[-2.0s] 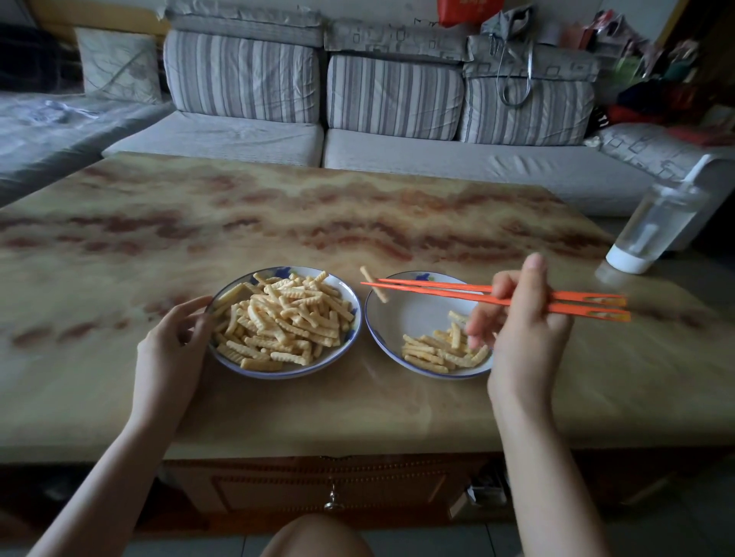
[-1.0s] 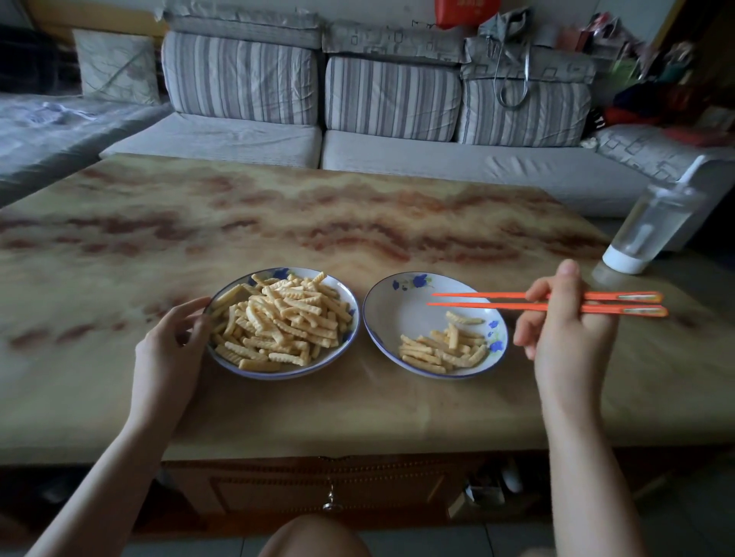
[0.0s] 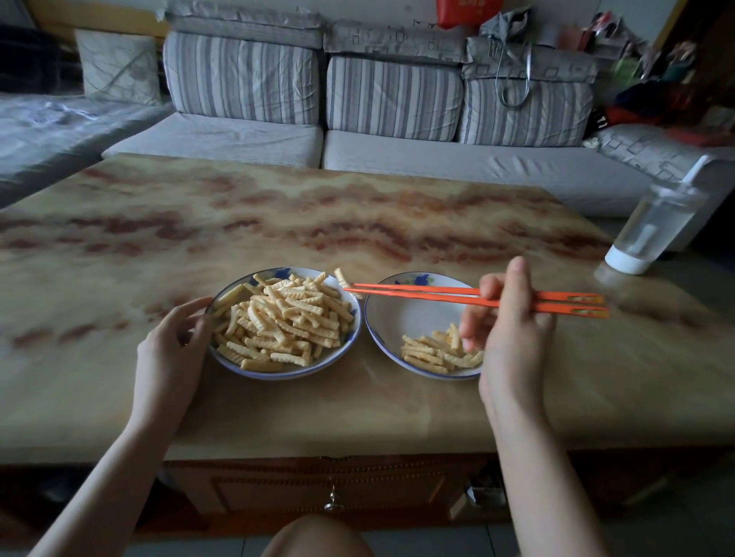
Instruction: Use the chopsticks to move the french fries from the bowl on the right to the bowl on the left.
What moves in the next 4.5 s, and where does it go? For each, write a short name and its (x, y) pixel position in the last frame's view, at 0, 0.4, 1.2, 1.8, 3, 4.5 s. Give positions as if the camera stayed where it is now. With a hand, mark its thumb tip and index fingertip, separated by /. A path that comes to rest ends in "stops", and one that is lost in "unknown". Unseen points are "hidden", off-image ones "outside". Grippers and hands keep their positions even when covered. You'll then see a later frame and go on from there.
pair of orange chopsticks: (477, 296) (388, 299) (584, 309) (574, 315) (539, 310) (403, 292)
small bunch of french fries: hidden hidden (453, 338) (458, 330) (419, 321) (289, 292)
right hand: (521, 262)/(490, 295) (415, 263)/(389, 301) (609, 267)/(580, 309) (592, 269)/(562, 315) (563, 267)/(531, 310) (426, 248)/(401, 296)

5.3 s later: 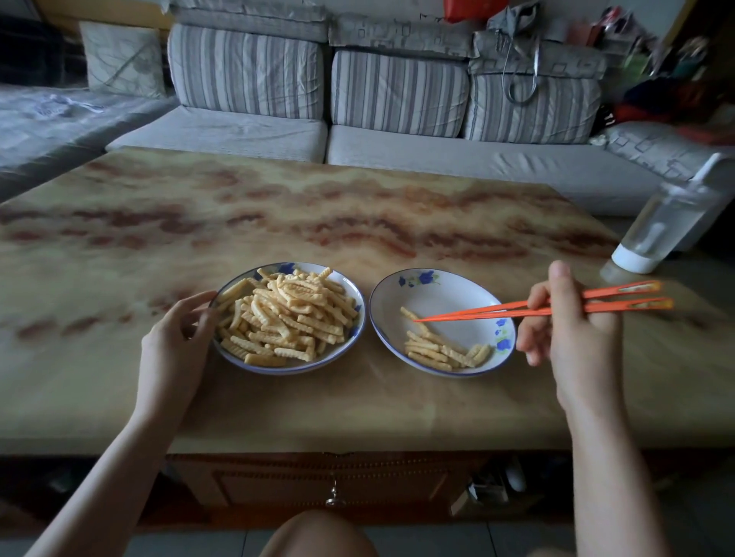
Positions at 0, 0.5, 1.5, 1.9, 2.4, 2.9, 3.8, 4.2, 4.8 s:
pair of orange chopsticks: (544, 307) (520, 296) (462, 298) (569, 310) (550, 314) (538, 305) (519, 287) (533, 299) (450, 288)
crinkle-cut french fry: (416, 322) (376, 289) hidden hidden hidden hidden hidden hidden hidden
crinkle-cut french fry: hidden hidden hidden (422, 339) (421, 337) (411, 311) hidden hidden hidden
crinkle-cut french fry: hidden hidden hidden hidden hidden (425, 302) (425, 302) (427, 302) (340, 282)
right hand: (563, 263)/(537, 306) (558, 259)/(528, 297) (492, 254)/(463, 299) (597, 265)/(576, 305) (575, 266)/(548, 310) (576, 262)/(546, 301) (550, 251)/(516, 287) (560, 260)/(528, 296) (484, 254)/(454, 286)

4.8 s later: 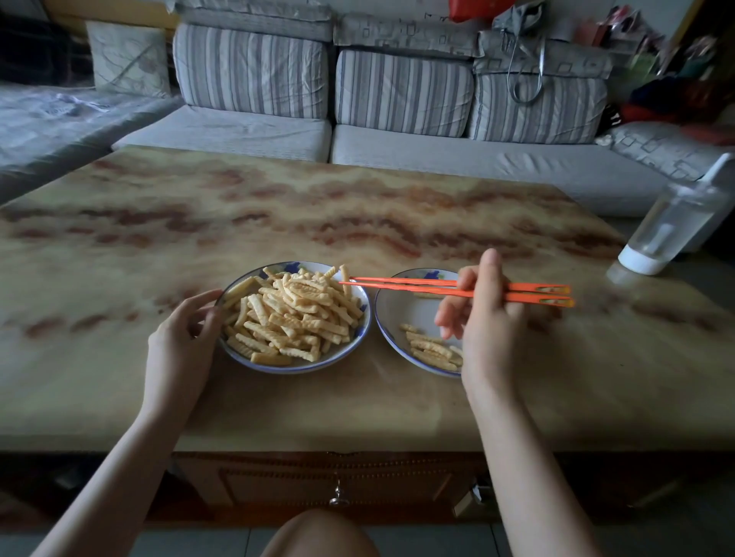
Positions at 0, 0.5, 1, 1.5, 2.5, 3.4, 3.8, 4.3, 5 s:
pair of orange chopsticks: (457, 288) (512, 283) (534, 295) (456, 292) (529, 311) (519, 298) (566, 321) (559, 313) (451, 296)
crinkle-cut french fry: (431, 295) (431, 295) (430, 298) (338, 288) hidden hidden hidden hidden hidden
small bunch of french fries: hidden (426, 342) (426, 342) (426, 342) (426, 342) (426, 342) (426, 342) (417, 320) (331, 299)
right hand: (491, 254)/(460, 286) (542, 249)/(505, 280) (568, 259)/(533, 291) (494, 253)/(463, 287) (554, 268)/(528, 309) (558, 257)/(527, 293) (592, 275)/(571, 316) (592, 269)/(566, 308) (483, 255)/(456, 293)

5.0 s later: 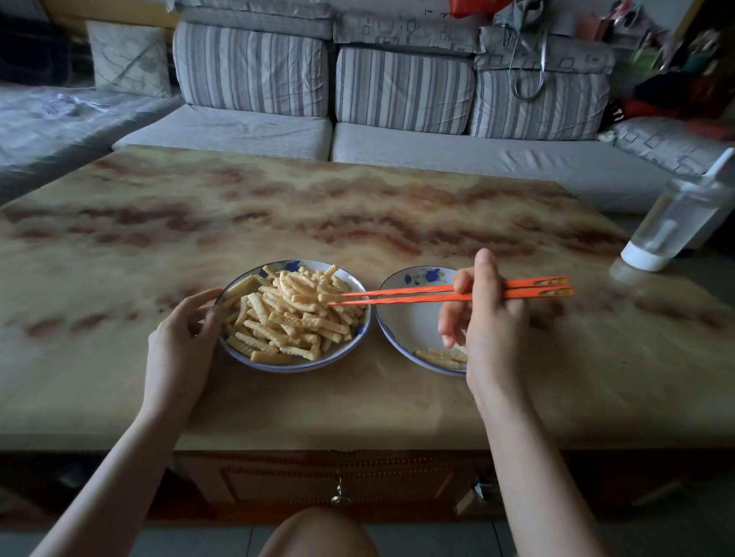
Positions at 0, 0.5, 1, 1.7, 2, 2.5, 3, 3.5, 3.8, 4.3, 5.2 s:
pair of orange chopsticks: (451, 294) (465, 297) (564, 314) (554, 315) (560, 308) (554, 312) (542, 300) (448, 312) (533, 303) (547, 315) (492, 299)
crinkle-cut french fry: hidden hidden (438, 355) (429, 344) (425, 338) (415, 327) (394, 292) (317, 330) (318, 331) (318, 331) hidden
right hand: (484, 252)/(457, 290) (495, 256)/(468, 294) (593, 266)/(577, 306) (576, 268)/(557, 311) (587, 263)/(561, 305) (572, 267)/(548, 313) (584, 262)/(556, 299) (475, 264)/(454, 312) (564, 259)/(537, 298) (572, 269)/(547, 313) (528, 259)/(499, 296)

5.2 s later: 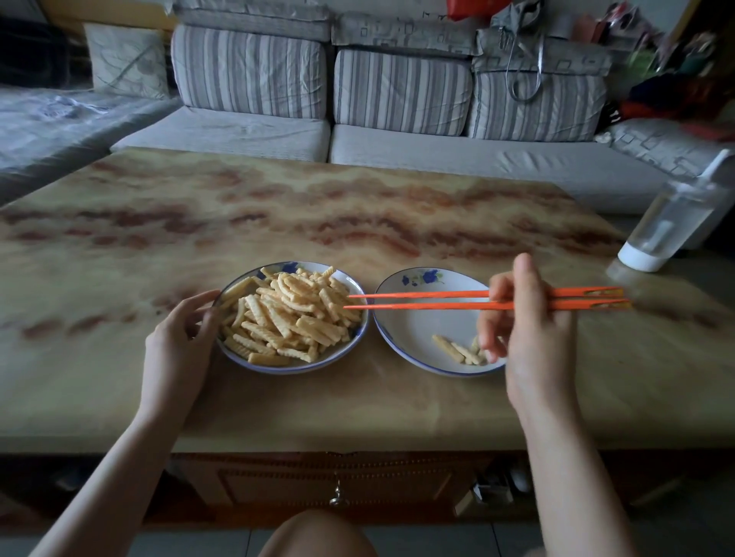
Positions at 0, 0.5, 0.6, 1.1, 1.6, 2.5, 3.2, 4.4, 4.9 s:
pair of orange chopsticks: (488, 300) (584, 315) (583, 318) (541, 306) (450, 298) (598, 312) (594, 320) (462, 294) (624, 317)
crinkle-cut french fry: (448, 349) (448, 349) (448, 348) (391, 312) (316, 304) hidden hidden hidden hidden
crinkle-cut french fry: (465, 353) (465, 353) (465, 353) (465, 353) (465, 353) (465, 353) (455, 350) (327, 294) hidden
right hand: (524, 260)/(496, 297) (602, 266)/(580, 312) (600, 267)/(578, 316) (580, 261)/(557, 303) (486, 254)/(462, 298) (598, 264)/(580, 321) (610, 270)/(583, 320) (499, 253)/(468, 296) (674, 260)/(640, 314)

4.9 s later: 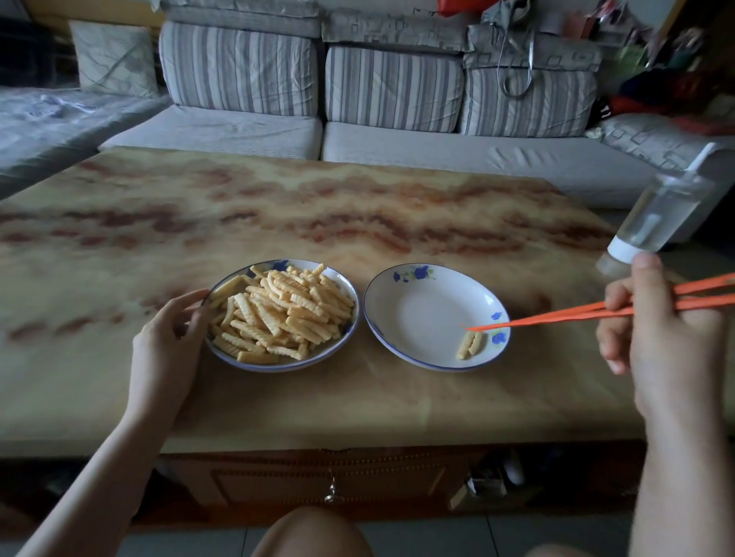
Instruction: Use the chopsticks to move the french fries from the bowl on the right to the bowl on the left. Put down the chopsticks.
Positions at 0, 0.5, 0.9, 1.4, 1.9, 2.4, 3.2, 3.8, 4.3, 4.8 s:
pair of orange chopsticks: (609, 309) (582, 306) (559, 298) (423, 273) (382, 278) (392, 276) (498, 283) (496, 320) (553, 331) (554, 342)
pair of short french fries: (470, 345) (451, 334) (412, 307) (301, 272) (271, 283) hidden hidden hidden hidden hidden
left hand: (205, 309)/(210, 290) (207, 309)/(211, 291) (207, 308)/(210, 290) (205, 307)/(209, 289) (205, 307)/(210, 290) (203, 307)/(208, 289) (183, 298)/(202, 278) (479, 290)/(489, 293) (552, 300)/(543, 301) (552, 337)/(543, 295)
right hand: (657, 251)/(624, 305) (595, 256)/(572, 304) (589, 248)/(561, 296) (456, 230)/(429, 275) (408, 236)/(386, 280) (423, 240)/(397, 278) (552, 255)/(507, 287) (520, 335)/(520, 327) (578, 382)/(577, 386) (559, 363)/(578, 381)

